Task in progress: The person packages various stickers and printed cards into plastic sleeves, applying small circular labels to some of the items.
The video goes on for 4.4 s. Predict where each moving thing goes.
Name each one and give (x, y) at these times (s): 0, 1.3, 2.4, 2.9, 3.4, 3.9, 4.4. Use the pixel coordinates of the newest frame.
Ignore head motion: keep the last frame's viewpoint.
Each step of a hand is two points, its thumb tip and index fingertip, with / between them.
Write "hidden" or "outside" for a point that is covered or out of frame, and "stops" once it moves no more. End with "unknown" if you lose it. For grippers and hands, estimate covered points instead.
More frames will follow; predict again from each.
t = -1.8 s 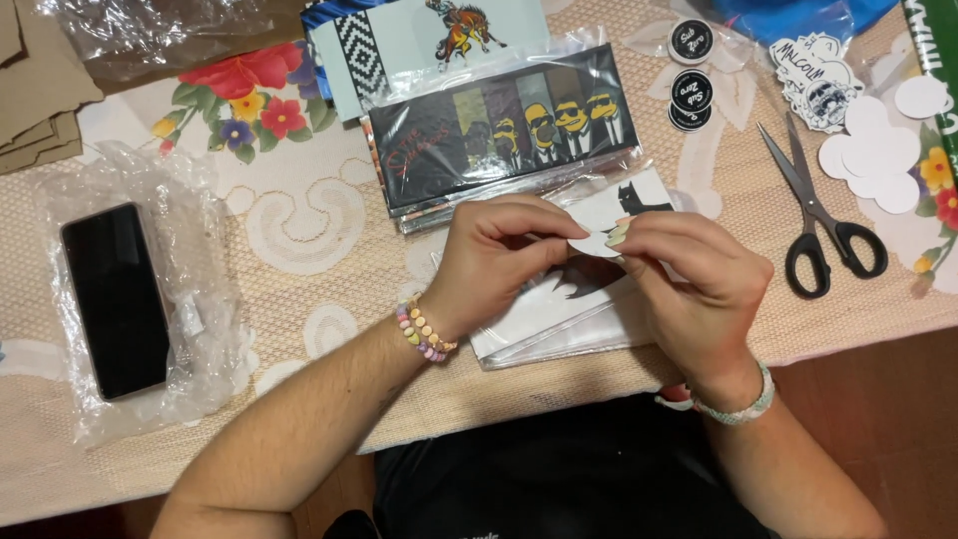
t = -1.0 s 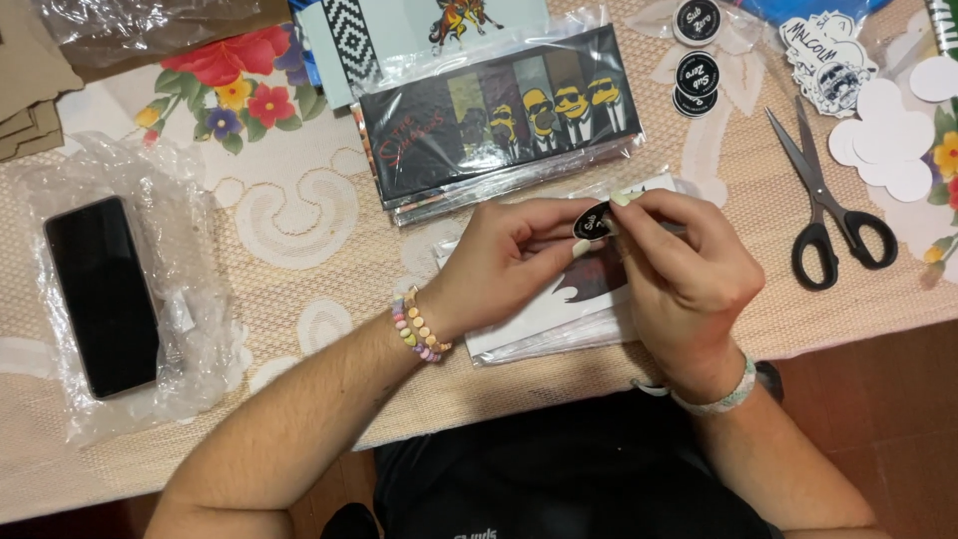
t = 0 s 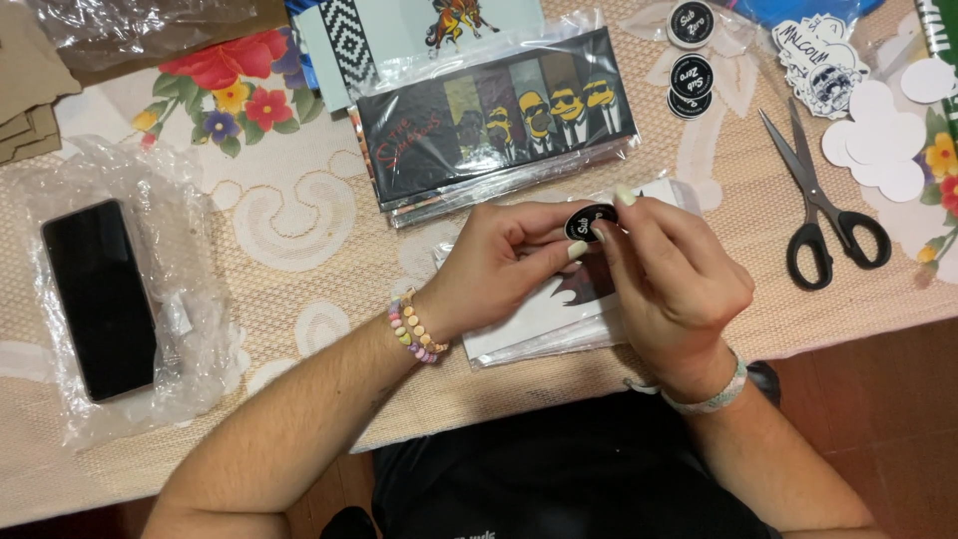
round black Sub Zero sticker: (591, 223) (558, 272) hidden (692, 216) (693, 221) (673, 251) (656, 277)
left hand: (581, 250)/(598, 200) (547, 203)/(565, 200) (588, 240)/(587, 240) (610, 303)/(615, 293) (595, 297)/(614, 285) (594, 291)/(612, 282) (596, 281)/(614, 256)
right hand: (609, 214)/(614, 208) (586, 287)/(582, 304) (774, 198)/(808, 151) (684, 286)/(711, 242) (672, 285)/(709, 252) (727, 292)/(764, 226) (750, 258)/(681, 269)

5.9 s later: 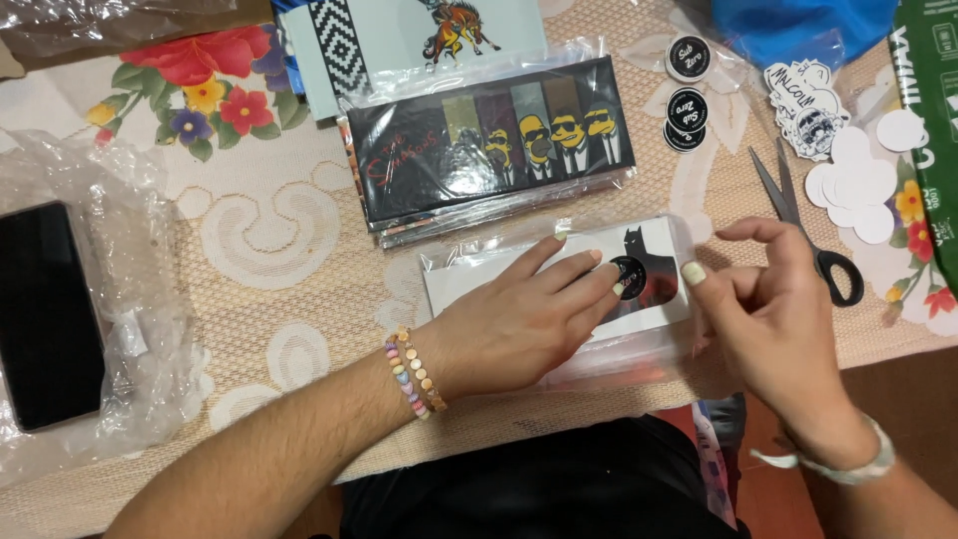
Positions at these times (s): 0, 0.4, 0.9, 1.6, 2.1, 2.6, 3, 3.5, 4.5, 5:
round black Sub Zero sticker: (626, 277) (625, 278) (641, 286) (638, 296) (700, 248) (623, 113) (627, 119) (625, 126) (564, 167) (546, 143)
Batman card in plastic sleeve: (557, 290) (557, 290) (557, 290) (565, 297) (580, 213) (527, 105) (533, 109) (531, 124) (487, 174) (446, 118)
left hand: (584, 322)/(610, 298) (585, 319)/(607, 306) (589, 323)/(514, 323) (445, 314)/(443, 306) (379, 207)/(387, 186) (362, 164)/(349, 109) (366, 164)/(353, 114) (346, 152)/(339, 111) (306, 128)/(304, 105) (424, 195)/(435, 192)
right hand: (683, 280)/(704, 248) (672, 249)/(716, 252) (689, 241)/(699, 201) (677, 253)/(678, 215) (714, 234)/(696, 213) (676, 113)/(650, 91) (675, 124)/(657, 97) (668, 125)/(650, 109) (646, 142)/(634, 107) (630, 132)/(620, 101)

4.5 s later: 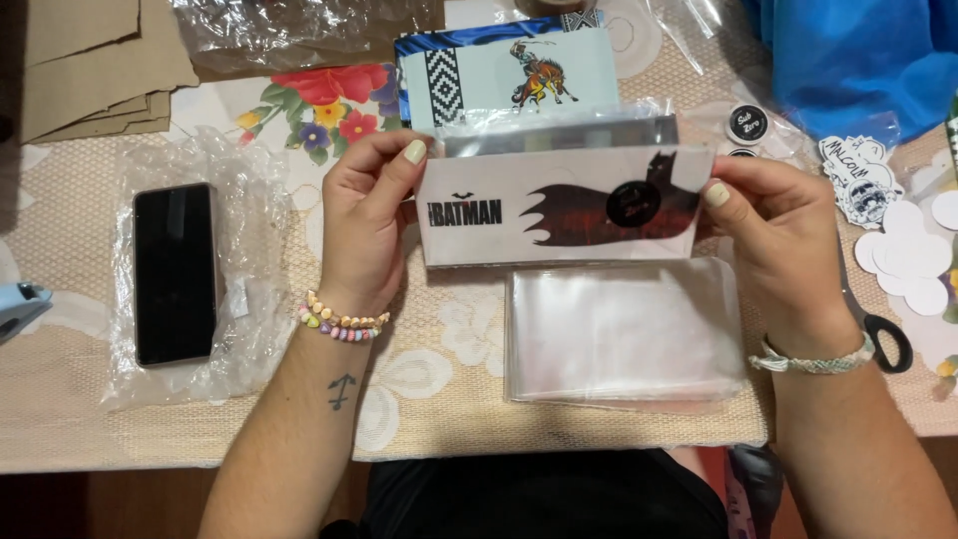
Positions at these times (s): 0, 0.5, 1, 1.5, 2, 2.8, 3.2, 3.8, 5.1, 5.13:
round black Sub Zero sticker: (633, 204) (623, 181) hidden hidden hidden hidden hidden hidden hidden hidden
Batman card in plastic sleeve: (560, 205) (535, 155) (524, 220) (596, 163) (559, 180) (567, 182) stops
clear plastic sleeve: hidden hidden hidden hidden hidden hidden (617, 331) (622, 327) (397, 353) (397, 353)
left hand: (420, 151)/(420, 134) (508, 215)/(515, 214) (487, 269)/(512, 246) (417, 178)/(422, 138) (465, 209)/(428, 130) (614, 437)/(632, 358) (643, 408)/(649, 392) (658, 409)/(622, 395) (279, 369)/(285, 359) (279, 369)/(284, 358)
right hand: (704, 193)/(695, 163) (692, 182)/(684, 156) (653, 282)/(647, 265) (711, 162)/(719, 121) (638, 166)/(693, 104) (678, 426)/(690, 312) (732, 427)/(702, 382) (751, 416)/(720, 386) (480, 401)/(495, 379) (480, 404)/(496, 379)

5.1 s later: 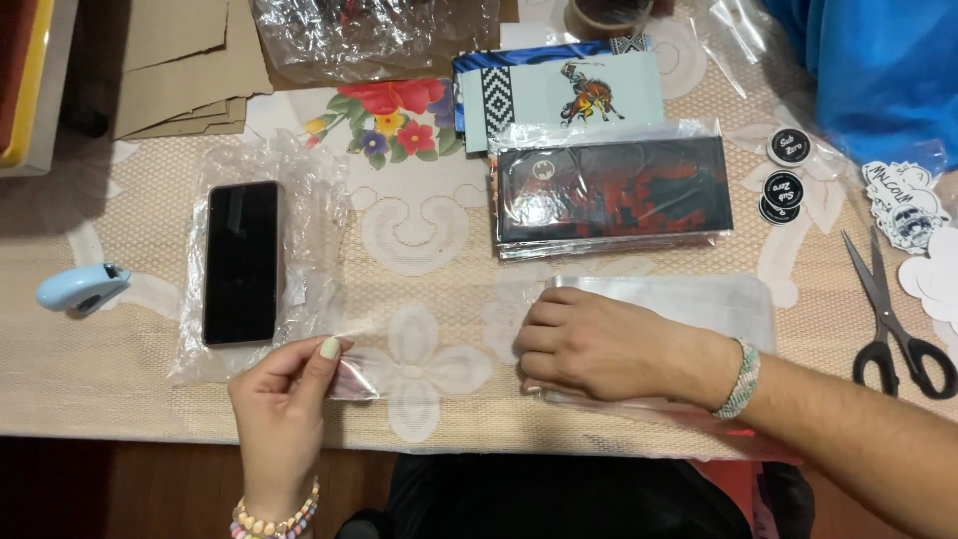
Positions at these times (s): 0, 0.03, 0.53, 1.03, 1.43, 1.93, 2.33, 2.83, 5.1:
clear plastic sleeve: (442, 341) (442, 341) (375, 344) (289, 340) (499, 328) (513, 329) (498, 323) (495, 325) (510, 344)
pale blue horse rider card: (563, 99) (563, 99) (563, 99) (563, 99) (563, 99) (563, 99) (564, 95) (589, 76) (908, 248)
left hand: (336, 347)/(341, 339) (336, 346)/(340, 338) (254, 350)/(256, 339) (35, 487)/outside (709, 423)/(663, 332) (670, 283)/(686, 220) (656, 288)/(658, 264) (648, 292)/(676, 253) (659, 288)/(655, 285)
right hand: (523, 389)/(535, 370) (522, 391)/(536, 371) (524, 404)/(551, 374) (516, 400)/(523, 353) (659, 290)/(641, 247) (679, 282)/(676, 253) (620, 95)/(665, 65) (646, 72)/(668, 60) outside

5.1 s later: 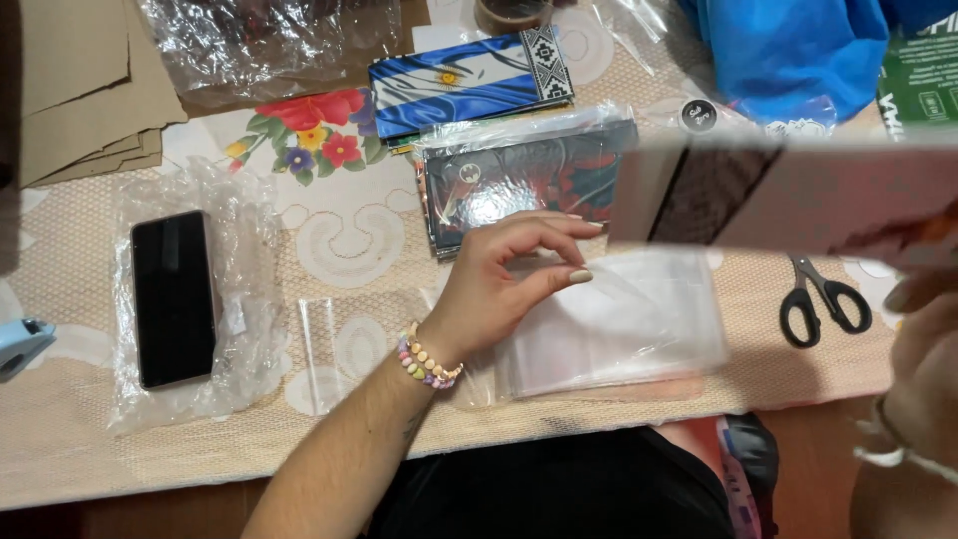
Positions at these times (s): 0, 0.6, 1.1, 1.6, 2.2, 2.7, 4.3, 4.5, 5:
clear plastic sleeve: (449, 344) (450, 339) (448, 335) (447, 338) (480, 322) (504, 309) (668, 188) (701, 198) (787, 214)
pale blue horse rider card: (816, 202) (814, 300) (780, 306) (795, 290) (670, 264) (552, 305) (670, 204) (704, 220) (793, 222)
left hand: (581, 270)/(576, 268) (582, 273)/(576, 268) (576, 269)/(579, 263) (583, 279)/(586, 266) (605, 262)/(608, 250) (626, 244)/(625, 182) (596, 210)/(593, 169) (626, 177)/(642, 139) (718, 192)/(732, 154)
right hand: outside/(908, 294) (928, 338)/(871, 349) (891, 333)/(848, 332) (896, 333)/(900, 340) (729, 277)/(836, 240) (633, 265)/(650, 253) unknown

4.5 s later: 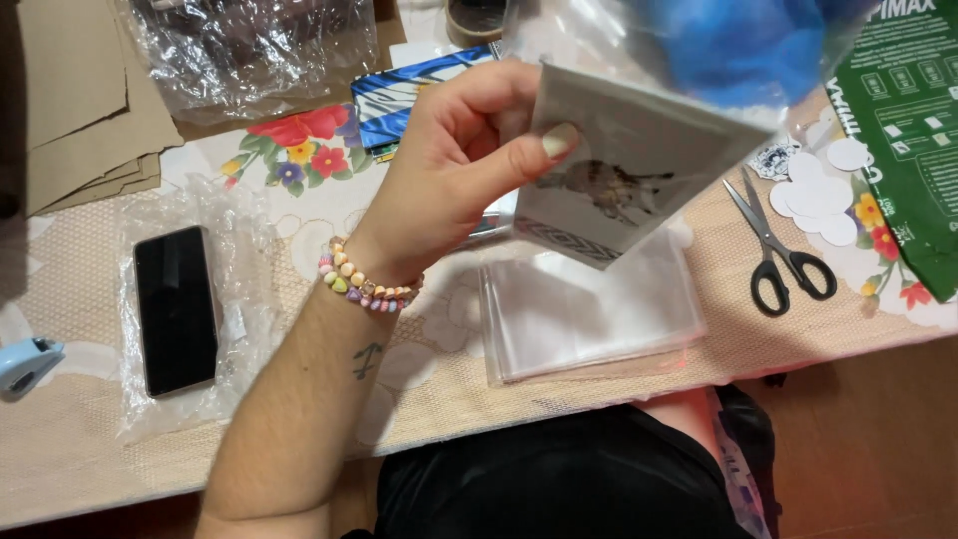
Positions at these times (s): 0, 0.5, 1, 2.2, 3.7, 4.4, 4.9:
clear plastic sleeve: (626, 150) (706, 163) (723, 186) (571, 280) (564, 289) stops
pale blue horse rider card: (626, 165) (706, 166) (723, 189) (571, 283) (564, 292) stops
round black Sub Zero sticker: (656, 140) (656, 140) (656, 140) (656, 140) (664, 147) (654, 113) (636, 128)
left hand: (567, 142)/(579, 109) (630, 136)/(640, 106) (650, 168)/(646, 120) (480, 286)/(429, 203) (609, 278)/(615, 273) (620, 166)/(624, 122) (626, 140)/(633, 110)

